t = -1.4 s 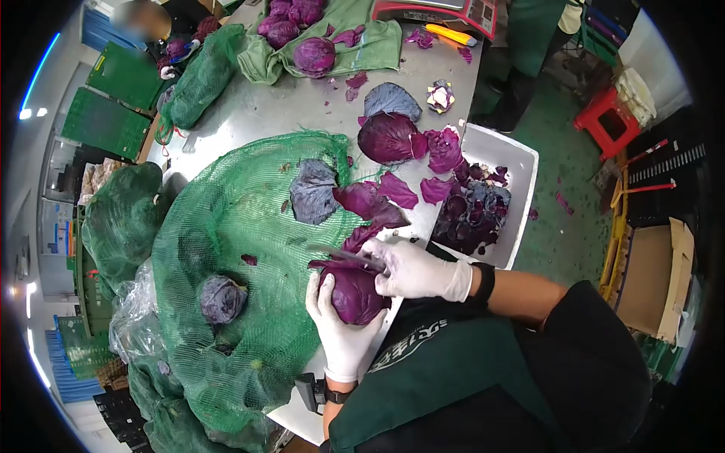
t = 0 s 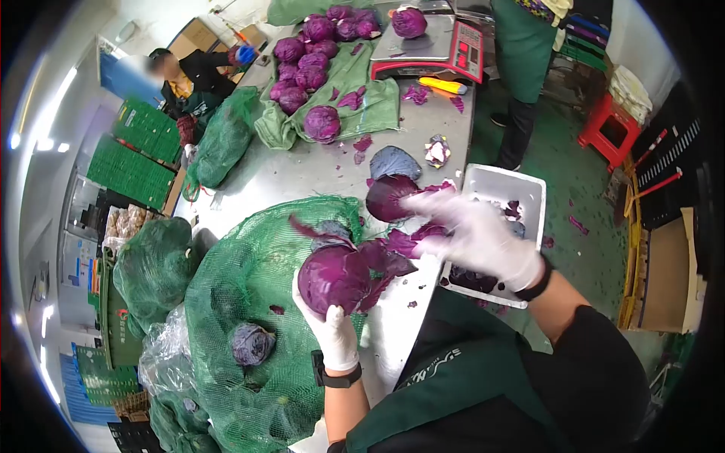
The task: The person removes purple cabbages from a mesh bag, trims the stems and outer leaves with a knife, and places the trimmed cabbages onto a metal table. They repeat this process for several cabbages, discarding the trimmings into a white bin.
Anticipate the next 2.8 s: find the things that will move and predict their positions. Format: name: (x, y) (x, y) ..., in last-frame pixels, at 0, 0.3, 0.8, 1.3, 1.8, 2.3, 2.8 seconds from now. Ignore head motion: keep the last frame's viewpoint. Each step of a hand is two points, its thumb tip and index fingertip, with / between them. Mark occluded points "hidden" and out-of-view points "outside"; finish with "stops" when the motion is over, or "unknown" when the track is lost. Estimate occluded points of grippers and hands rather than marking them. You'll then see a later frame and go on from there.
purple cabbage: (334, 280) (342, 285) (377, 265) (354, 266) (329, 258) (362, 269) (370, 250)
knife: hidden (346, 295) (455, 272) (425, 271) (395, 270) (366, 268) (364, 220)
left hand: (336, 307)/(302, 270) (350, 306)/(309, 272) (336, 278)/(369, 244) (317, 283)/(336, 243) (288, 278)/(329, 239) (321, 289)/(360, 251) (348, 274)/(371, 245)
right hand: (425, 250)/(417, 212) (373, 309)/(348, 257) (433, 277)/(446, 276) (395, 281)/(386, 204) (445, 251)/(445, 237) (404, 270)/(376, 233) (405, 235)/(380, 200)

